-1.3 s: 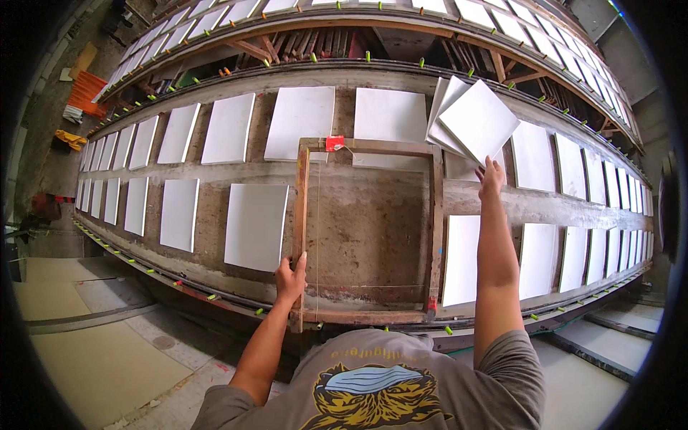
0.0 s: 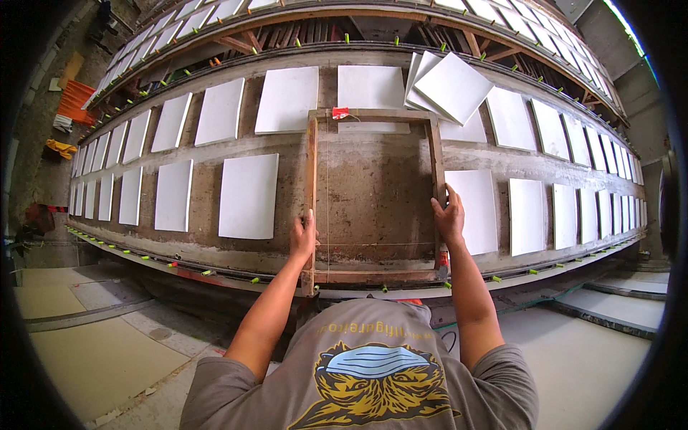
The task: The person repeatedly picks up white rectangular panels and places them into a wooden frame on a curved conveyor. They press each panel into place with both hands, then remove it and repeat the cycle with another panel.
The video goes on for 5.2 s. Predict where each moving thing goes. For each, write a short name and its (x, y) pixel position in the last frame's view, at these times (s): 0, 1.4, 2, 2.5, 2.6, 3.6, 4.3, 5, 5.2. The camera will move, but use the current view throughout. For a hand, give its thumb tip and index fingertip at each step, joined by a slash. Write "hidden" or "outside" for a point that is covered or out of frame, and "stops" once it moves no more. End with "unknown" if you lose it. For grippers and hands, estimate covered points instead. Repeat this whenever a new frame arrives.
white rectangular panel: (472, 212) (472, 212) (472, 214) (479, 199) (446, 224) (401, 194) (419, 206) (377, 195) (372, 196)
left hand: (311, 211)/(311, 220) (315, 234)/(301, 227) (313, 237)/(298, 230) (321, 240)/(302, 222) (321, 241)/(302, 223) (325, 240)/(304, 224) (322, 239)/(301, 223) stops
right hand: (434, 201)/(448, 184) (436, 198)/(447, 188) (488, 206)/(499, 208) (496, 198)/(489, 209) (455, 195)/(442, 206) (437, 178)/(445, 186) (440, 189)/(448, 201) (408, 186)/(420, 188) (402, 186)/(414, 186)

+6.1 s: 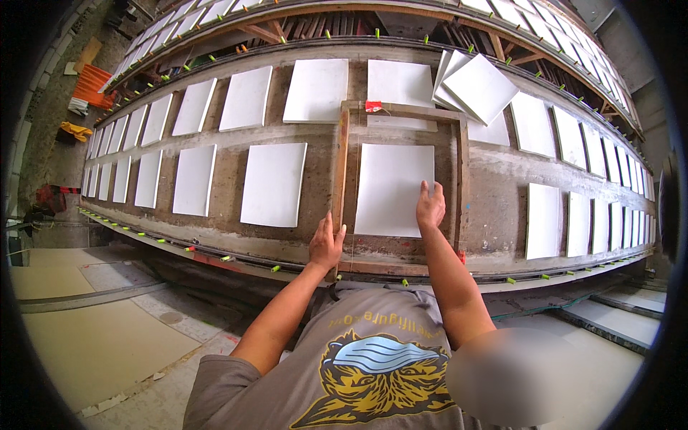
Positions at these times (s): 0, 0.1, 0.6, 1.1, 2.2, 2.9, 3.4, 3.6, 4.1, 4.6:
left hand: (344, 229)/(328, 212) (344, 229)/(328, 212) (343, 229)/(328, 212) (352, 235)/(350, 213) (377, 228)/(376, 204) (376, 236)/(384, 205) stops
right hand: (424, 183)/(435, 184) (423, 182)/(434, 183) (421, 184)/(438, 182) (389, 212)/(412, 183) (401, 209)/(409, 188) (408, 184)/(418, 149) (392, 202)/(394, 176) (387, 186)/(388, 160) (365, 173)/(365, 149) (374, 172)/(373, 150)

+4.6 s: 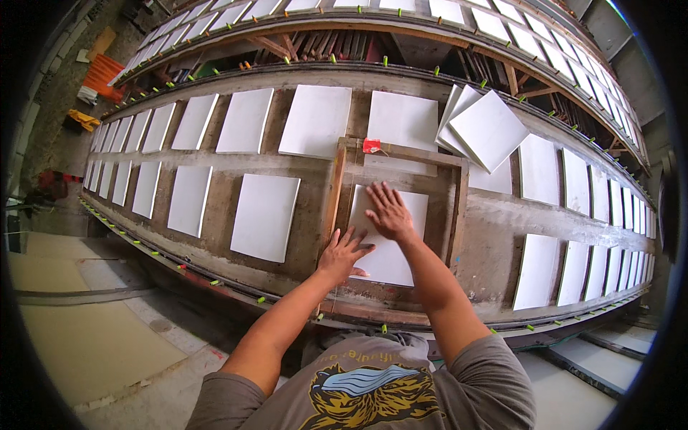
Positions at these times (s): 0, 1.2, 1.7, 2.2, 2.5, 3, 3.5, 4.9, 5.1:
wooden frame with red tape: (394, 231) (394, 231) (395, 228) (410, 219) (443, 227) (483, 244) stops
fanned stack of white panels: (485, 130) (485, 130) (485, 130) (485, 130) (485, 130) (485, 130) (485, 130) (474, 124) (472, 123)
left hand: (365, 275)/(375, 246) (346, 246)/(322, 223) (332, 242)/(316, 230) (341, 237)/(327, 232) (377, 247)/(361, 236) (428, 263)/(409, 254) (437, 265)/(415, 253) (433, 279)/(420, 265) (432, 281)/(419, 269)
right hand: (367, 212)/(369, 188) (437, 261)/(464, 242) (443, 261)/(463, 247) (469, 253)/(488, 236) (492, 263)/(509, 247) (517, 273)/(533, 257) (519, 270)/(532, 256) (474, 139)/(485, 146) (471, 135)/(476, 142)

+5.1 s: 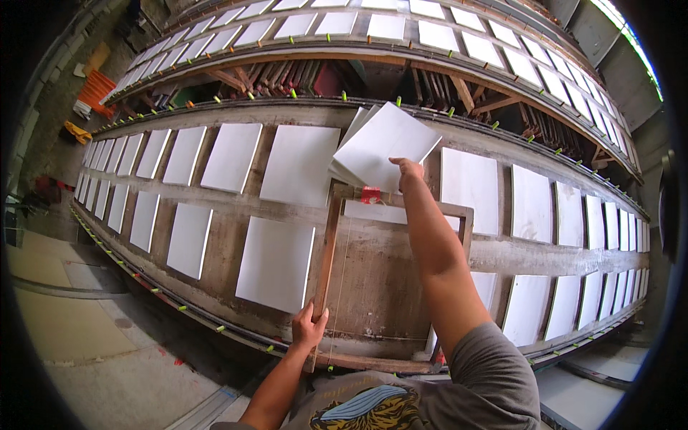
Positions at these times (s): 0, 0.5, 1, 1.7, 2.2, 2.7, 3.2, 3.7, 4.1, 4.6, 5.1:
fanned stack of white panels: (386, 147) (375, 146) (354, 122) (327, 129) stops
white rectangular panel: (473, 304) (473, 304) (473, 304) (473, 304) (473, 304) (473, 304) (473, 304) (473, 304) (473, 304) (458, 301) (511, 288)
left hand: (327, 312)/(315, 298) (327, 314)/(315, 302) (329, 314)/(316, 302) (331, 312)/(319, 301) (332, 304)/(319, 292) (328, 306)/(322, 302) (330, 302)/(319, 304) (340, 304)/(328, 299) (338, 303)/(326, 288) stops
right hand: (390, 160)/(401, 167) (380, 164)/(393, 168) (362, 135)/(369, 131) (369, 163)/(387, 155) (438, 298)/(465, 287) (444, 303)/(460, 294) (446, 300)/(461, 290) (454, 302)/(469, 292) (459, 300)/(469, 293) (483, 301)/(489, 302) (527, 296)/(522, 302)

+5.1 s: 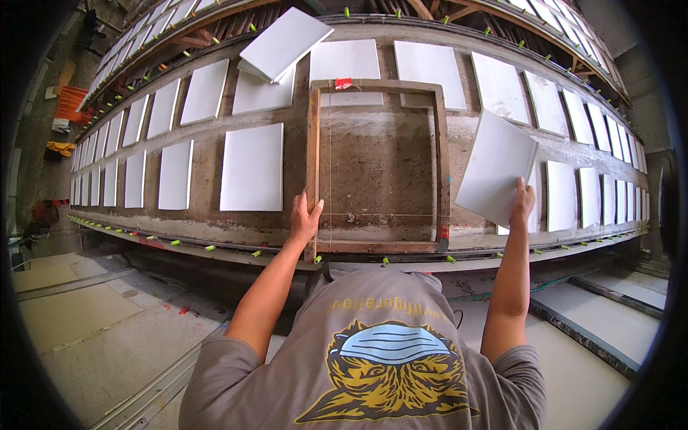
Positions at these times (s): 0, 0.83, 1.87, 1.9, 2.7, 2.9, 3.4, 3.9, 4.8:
white rectangular panel: (498, 170) (433, 179) (367, 166) stops
left hand: (321, 202)/(307, 187) (323, 205)/(304, 189) (323, 206)/(308, 191) (323, 206)/(308, 191) (322, 206)/(308, 191) (322, 205)/(308, 191) (322, 206)/(308, 192) (322, 207)/(309, 193) (343, 219)/(309, 205)
right hand: (517, 177)/(513, 186) (453, 178)/(456, 181) (392, 164)/(409, 148) (392, 164)/(409, 148) (390, 166)/(408, 150) (390, 167)/(407, 151) (388, 170)/(406, 155) (340, 183)/(349, 154) (348, 156)/(359, 129)

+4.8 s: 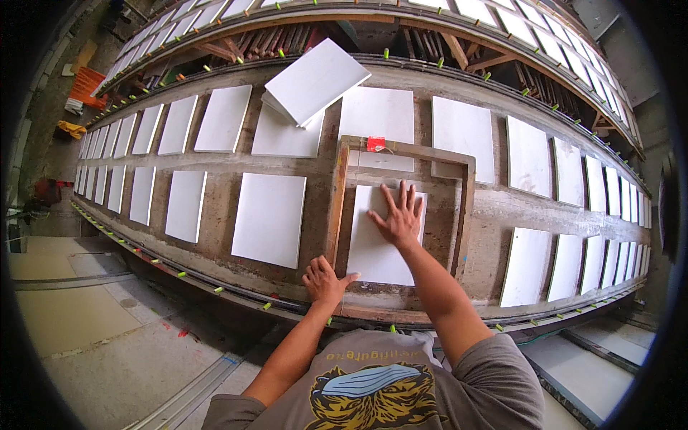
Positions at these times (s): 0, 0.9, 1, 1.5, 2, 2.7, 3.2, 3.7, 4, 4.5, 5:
wooden frame with red tape: (400, 231) (400, 231) (400, 231) (400, 231) (400, 231) (400, 231) (398, 231) (395, 230) (413, 223) (461, 239) (484, 243)
left hand: (355, 277)/(323, 260) (357, 276)/(323, 257) (358, 276)/(324, 258) (358, 273)/(325, 256) (356, 273)/(323, 256) (354, 271)/(321, 254) (335, 250)/(316, 243) (325, 245)/(306, 235) (336, 249)/(316, 237) (396, 262)/(376, 248) (431, 268)/(411, 258)
right hand: (369, 217)/(383, 188) (372, 234)/(379, 208) (361, 239)/(365, 213) (361, 228)/(371, 203) (385, 213)/(399, 187) (372, 240)/(384, 208) (449, 250)/(471, 234) (450, 254)/(466, 236) (470, 253)/(488, 232) (510, 265)/(525, 246) (525, 261)/(537, 244)

